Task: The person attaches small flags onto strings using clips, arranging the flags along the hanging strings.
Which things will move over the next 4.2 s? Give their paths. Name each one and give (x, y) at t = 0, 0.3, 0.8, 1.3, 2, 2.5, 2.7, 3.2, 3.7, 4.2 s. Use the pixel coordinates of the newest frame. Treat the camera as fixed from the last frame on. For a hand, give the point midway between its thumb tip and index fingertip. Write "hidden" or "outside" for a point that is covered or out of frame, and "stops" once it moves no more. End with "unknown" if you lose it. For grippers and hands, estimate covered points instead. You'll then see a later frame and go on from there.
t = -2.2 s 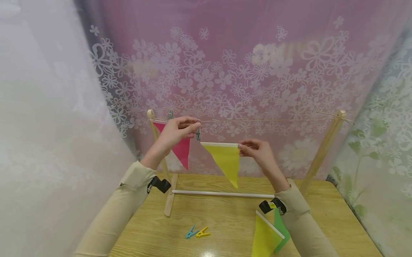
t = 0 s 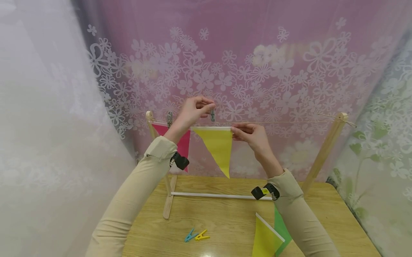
gray clothespin: (212, 115) (213, 117) (213, 120) (213, 122) (213, 123) (212, 125) stops
left hand: (219, 106) (220, 108) (220, 110) (220, 113) (220, 114) (220, 116) (220, 117) (221, 115) (222, 117) (221, 119)

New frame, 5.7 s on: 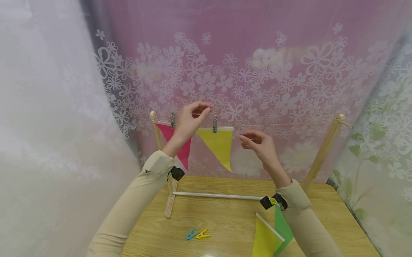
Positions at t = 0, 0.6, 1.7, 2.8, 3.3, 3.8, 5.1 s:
yellow triangular flag: (266, 240) (266, 240) (266, 240) (266, 240) (265, 235) (265, 235) (264, 223)
blue clothespin: (191, 234) (191, 234) (191, 234) (191, 234) (194, 221) (195, 219) (200, 216)
left hand: (215, 109) (205, 122) (201, 170) (201, 229) (200, 223) (202, 222) (208, 210)
right hand: (245, 136) (255, 145) (270, 181) (281, 222) (281, 232) (282, 235) (279, 220)

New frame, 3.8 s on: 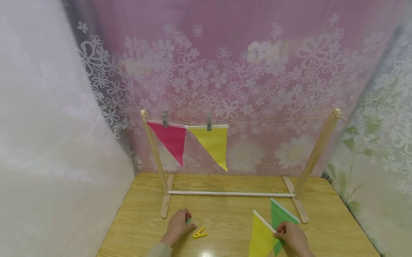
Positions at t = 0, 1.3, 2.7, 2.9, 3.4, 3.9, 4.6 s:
yellow triangular flag: (261, 236) (260, 225) (263, 195) (262, 189) (267, 181) (266, 172) (270, 160)
blue clothespin: (189, 221) (194, 219) (216, 187) (220, 184) (230, 173) (240, 153) (247, 121)
left hand: (198, 222) (204, 210) (223, 178) (227, 173) (237, 162) (246, 142) (252, 109)
right hand: (279, 233) (275, 218) (281, 185) (282, 181) (285, 171) (285, 161) (287, 144)

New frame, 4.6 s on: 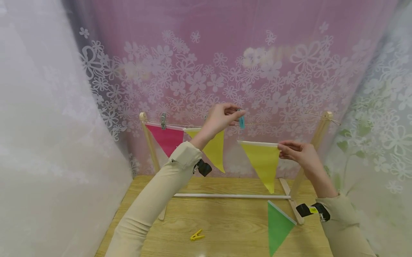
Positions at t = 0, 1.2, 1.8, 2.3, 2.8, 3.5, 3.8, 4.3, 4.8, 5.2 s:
yellow triangular flag: (264, 160) (258, 148) (258, 147) (254, 146) (254, 145) (255, 146) (254, 145) (253, 145) stops
left hand: (247, 112) (249, 107) (252, 113) (252, 117) (253, 118) (252, 120) (252, 119) (254, 118) (254, 116) (252, 110)
right hand: (282, 146) (276, 132) (275, 131) (272, 131) (271, 129) (270, 130) (270, 129) (269, 129) (268, 130) (272, 130)

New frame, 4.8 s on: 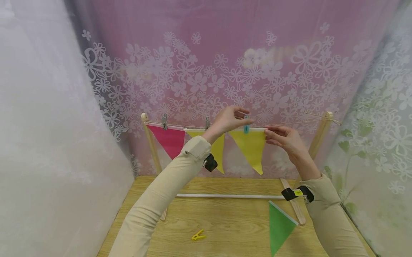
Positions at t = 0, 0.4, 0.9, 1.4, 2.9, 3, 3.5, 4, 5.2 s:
yellow clothespin: (198, 236) (198, 236) (198, 236) (198, 236) (198, 236) (198, 236) (200, 232) (199, 230) (199, 227)
left hand: (255, 117) (252, 111) (245, 111) (237, 126) (209, 207) (208, 211) (208, 229) stops
right hand: (269, 130) (273, 131) (282, 140) (286, 154) (295, 207) (295, 209) (295, 217) (292, 219) (293, 220)

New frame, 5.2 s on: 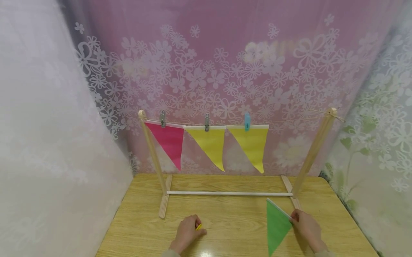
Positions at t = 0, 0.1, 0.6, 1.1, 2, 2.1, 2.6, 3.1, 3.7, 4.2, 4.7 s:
green triangular flag: (277, 224) (277, 224) (278, 223) (279, 219) (287, 203) (287, 202) (292, 194) (297, 185) (310, 167) (308, 152) (305, 142)
yellow clothespin: (199, 227) (199, 225) (203, 224) (210, 216) (233, 197) (236, 195) (254, 182) (269, 165) (285, 140) (295, 115) (297, 108)
left hand: (208, 228) (208, 226) (210, 214) (214, 207) (238, 187) (241, 185) (261, 172) (276, 155) (292, 129) (302, 105) (303, 99)
right hand: (294, 218) (294, 217) (294, 213) (295, 211) (304, 195) (305, 193) (311, 185) (321, 176) (333, 153) (330, 137) (323, 124)

